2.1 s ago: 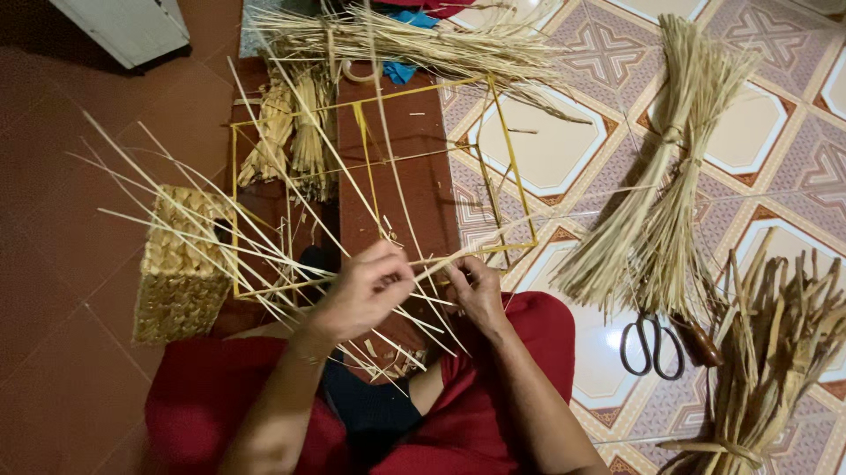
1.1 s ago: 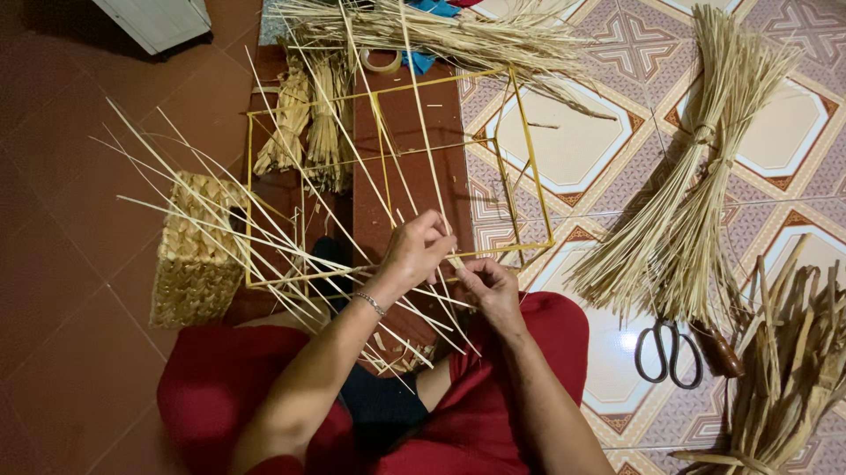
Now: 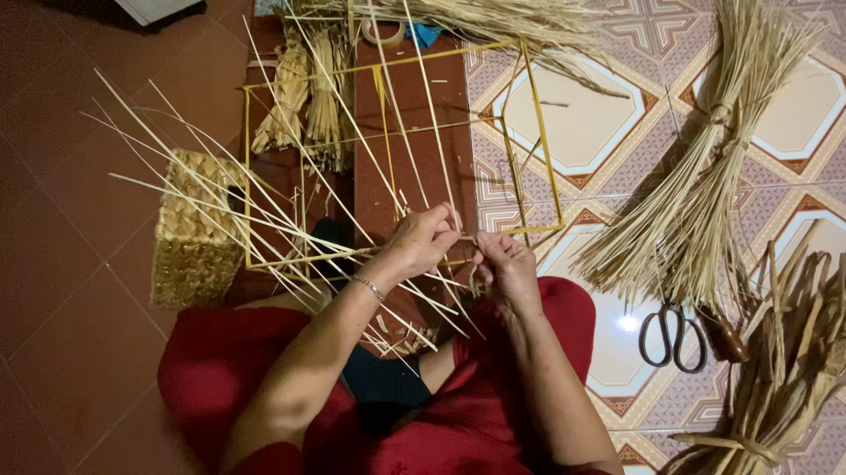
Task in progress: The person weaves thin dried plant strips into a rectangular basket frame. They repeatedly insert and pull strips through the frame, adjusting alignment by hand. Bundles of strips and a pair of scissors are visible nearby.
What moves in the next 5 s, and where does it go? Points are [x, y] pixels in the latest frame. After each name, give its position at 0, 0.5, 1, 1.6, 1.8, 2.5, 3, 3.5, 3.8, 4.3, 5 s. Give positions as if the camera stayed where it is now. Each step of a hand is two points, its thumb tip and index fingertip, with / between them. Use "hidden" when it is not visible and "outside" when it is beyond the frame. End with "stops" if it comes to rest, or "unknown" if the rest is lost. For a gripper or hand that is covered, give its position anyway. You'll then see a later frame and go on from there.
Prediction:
long pale plant strip: [431, 110] [428, 137] [422, 129] [445, 109] [537, 106] [419, 113] [404, 125] [429, 121] [364, 109] [391, 159] [390, 163]
left hand: [458, 233]/[451, 234] [457, 240]/[454, 236] [453, 239]/[451, 236] [456, 237]/[466, 240] [459, 242]/[461, 239] [456, 235]/[455, 226] [452, 250]/[465, 213] [457, 242]/[463, 220] [434, 255]/[447, 224] [434, 237]/[435, 236] [432, 235]/[431, 233]
right hand: [485, 234]/[481, 248] [486, 249]/[476, 252] [463, 265]/[464, 264] [459, 250]/[459, 246] [459, 251]/[459, 246] [455, 261]/[465, 250] [464, 235]/[471, 234] [463, 233]/[473, 235] [458, 233]/[466, 224] [532, 281]/[540, 278] [729, 382]/[721, 386]

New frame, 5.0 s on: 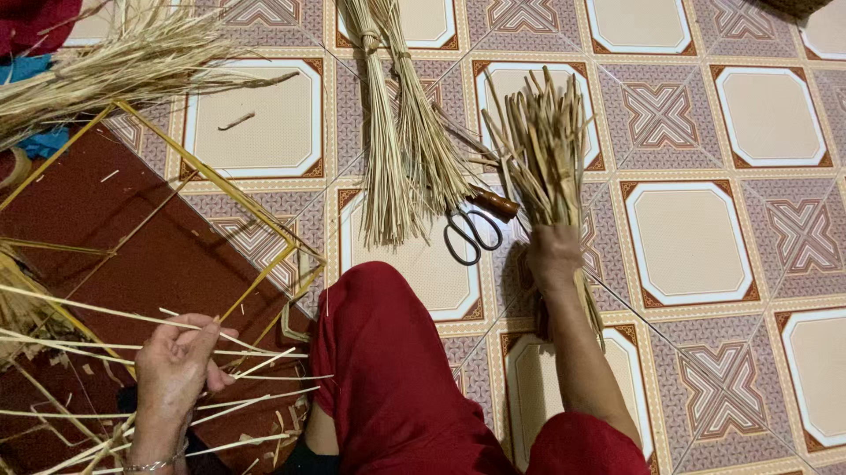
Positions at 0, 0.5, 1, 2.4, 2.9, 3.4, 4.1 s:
yellow rectangular wire basket frame: [119, 297] [134, 292] [85, 286] [83, 285] [84, 279] [88, 286] [89, 286]
long pale plant strip: [93, 307] [77, 285] [46, 241] [25, 269] [6, 268] [17, 268] [64, 231]
short brown flat plant strip: [526, 191] [509, 174] [386, 278] [286, 383] [270, 263] [203, 252] [261, 309]
left hand: [213, 328]/[213, 326] [226, 320]/[224, 314] [232, 303]/[231, 304] [231, 306]/[228, 310] [238, 315]/[237, 305] [237, 311]/[235, 304] [249, 315]/[245, 308]
right hand: [539, 230]/[538, 236] [524, 232]/[524, 231] [398, 292]/[400, 285] [245, 329]/[243, 341] [248, 305]/[242, 298] [223, 285]/[225, 275] [273, 313]/[283, 312]

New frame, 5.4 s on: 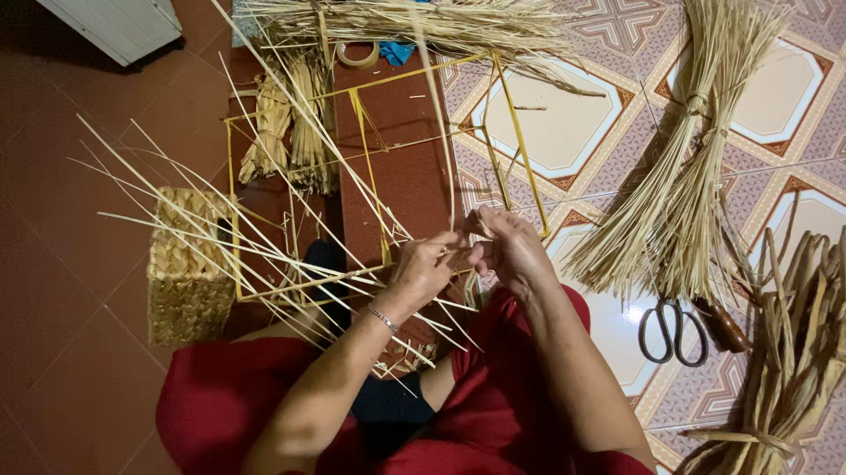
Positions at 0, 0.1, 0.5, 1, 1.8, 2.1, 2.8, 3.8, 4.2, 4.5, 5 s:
yellow rectangular wire basket frame: [385, 172] [385, 172] [385, 177] [388, 180] [364, 180] [365, 182] [366, 179] [372, 176] [380, 181] stops
long pale plant strip: [440, 121] [411, 123] [359, 145] [390, 158] [375, 160] [378, 158] [368, 149] stops
short brown flat plant strip: [473, 240] [465, 251] [461, 252] [452, 260] hidden hidden hidden hidden hidden hidden hidden
long pale plant strip: hidden hidden hidden hidden hidden [628, 234] [527, 294] [489, 278] [515, 254] [489, 221] [405, 123]
left hand: [462, 252]/[468, 250] [460, 254]/[466, 251] [458, 258]/[458, 263] [353, 245]/[357, 238] [443, 251]/[455, 243] [443, 251]/[454, 243] [460, 253]/[461, 250] [459, 290]/[453, 289] [443, 261]/[451, 237] [451, 255]/[454, 230] [454, 247]/[455, 246]
right hand: [483, 204]/[472, 218] [499, 204]/[478, 217] [473, 271]/[474, 266] [478, 269]/[488, 275] [597, 277]/[598, 281] [607, 268]/[613, 274] [505, 325]/[501, 332] [512, 263]/[506, 258] [652, 291]/[655, 278] [518, 196]/[515, 179] [453, 234]/[449, 227]

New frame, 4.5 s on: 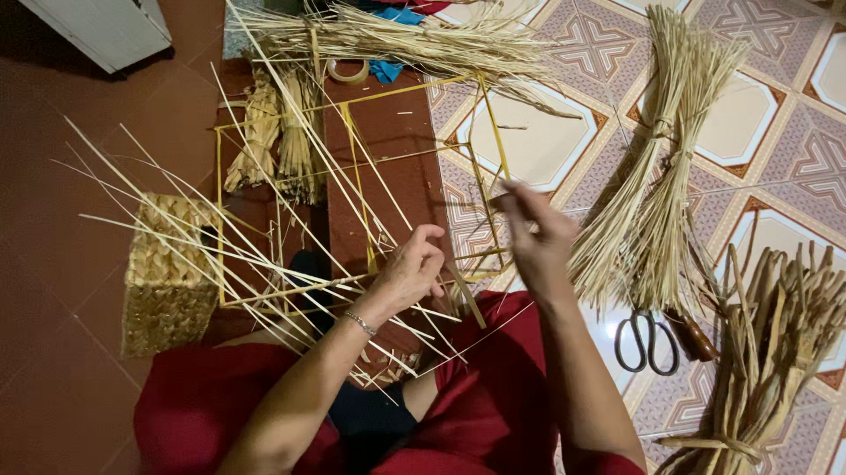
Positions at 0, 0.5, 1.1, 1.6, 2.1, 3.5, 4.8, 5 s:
long pale plant strip: [476, 224] [394, 129] [389, 140] [378, 151] [395, 146] [410, 141] [447, 259] [428, 151]
left hand: [439, 257]/[442, 233] [441, 250]/[442, 249] [443, 253]/[444, 258] [445, 235]/[444, 245] [450, 258]/[445, 256] [452, 250]/[449, 245] [448, 255]/[443, 255] [448, 256]/[449, 255]
right hand: [505, 199]/[502, 183] [441, 237]/[437, 230] [463, 291]/[466, 293] [487, 267]/[482, 279] [486, 237]/[477, 244] [456, 288]/[460, 288] [454, 274]/[457, 267] [457, 274]/[458, 270]

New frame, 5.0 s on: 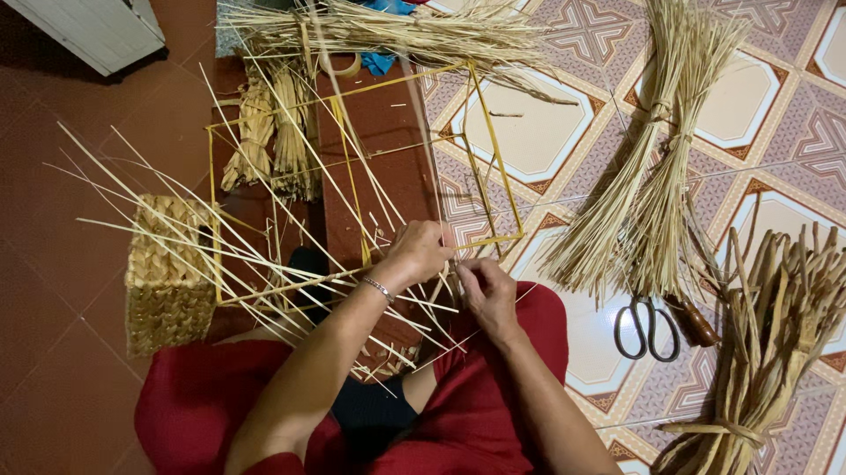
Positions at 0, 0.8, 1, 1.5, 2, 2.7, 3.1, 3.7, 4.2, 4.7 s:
long pale plant strip: [427, 148] [389, 124] [387, 124] [425, 114] [433, 206] hidden hidden [450, 141] [457, 132] [452, 123]
right hand: [458, 271]/[459, 267] [477, 264]/[470, 258] [474, 273]/[469, 254] [485, 254]/[487, 256] [484, 218]/[498, 205] [472, 232]/[480, 226] [484, 253]/[488, 250] [477, 275]/[484, 277] [569, 274]/[584, 286] [570, 302]/[567, 291]

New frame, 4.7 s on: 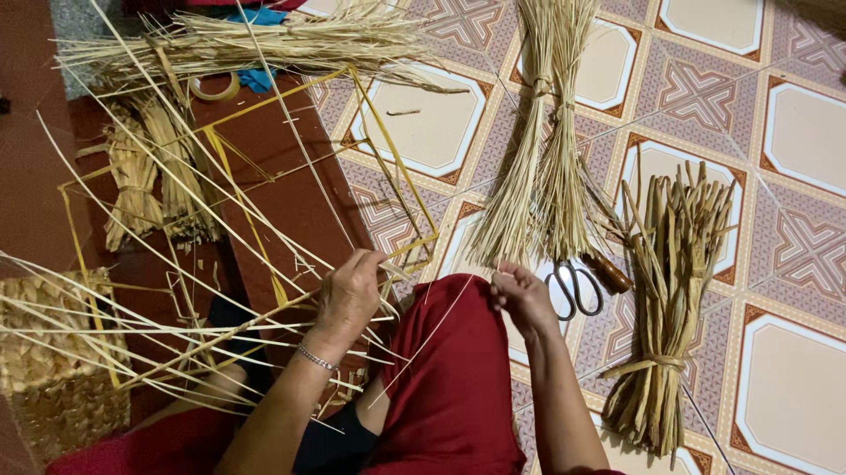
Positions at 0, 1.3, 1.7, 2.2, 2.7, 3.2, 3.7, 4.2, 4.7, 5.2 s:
yellow rectangular wire basket frame: [249, 218] [252, 217] [259, 210] [258, 215] [265, 213] [270, 206] [275, 203] [273, 251] [279, 227] [294, 210]
long pale plant strip: [299, 141] [268, 207] [276, 174] [264, 178] [282, 144] [282, 144] [282, 144] [282, 144] hidden hidden
long pale plant strip: [512, 218] [421, 315] [427, 261] [457, 222] [494, 176] [452, 211] [566, 216] [596, 223] [558, 233] hidden
left hand: [373, 262]/[380, 253] [390, 276]/[394, 272] [413, 299]/[406, 279] [397, 294]/[391, 295] [395, 279]/[387, 284] [351, 289]/[358, 271] [403, 314]/[411, 300] [584, 238]/[590, 246] [508, 183]/[539, 173] [539, 281]/[519, 276]
right hand: [498, 278]/[494, 269] [377, 385]/[366, 387] [348, 404]/[343, 405] [350, 442]/[351, 426] [416, 270]/[411, 259] [403, 260]/[401, 268] [407, 248]/[406, 256] [396, 273]/[396, 275] stops

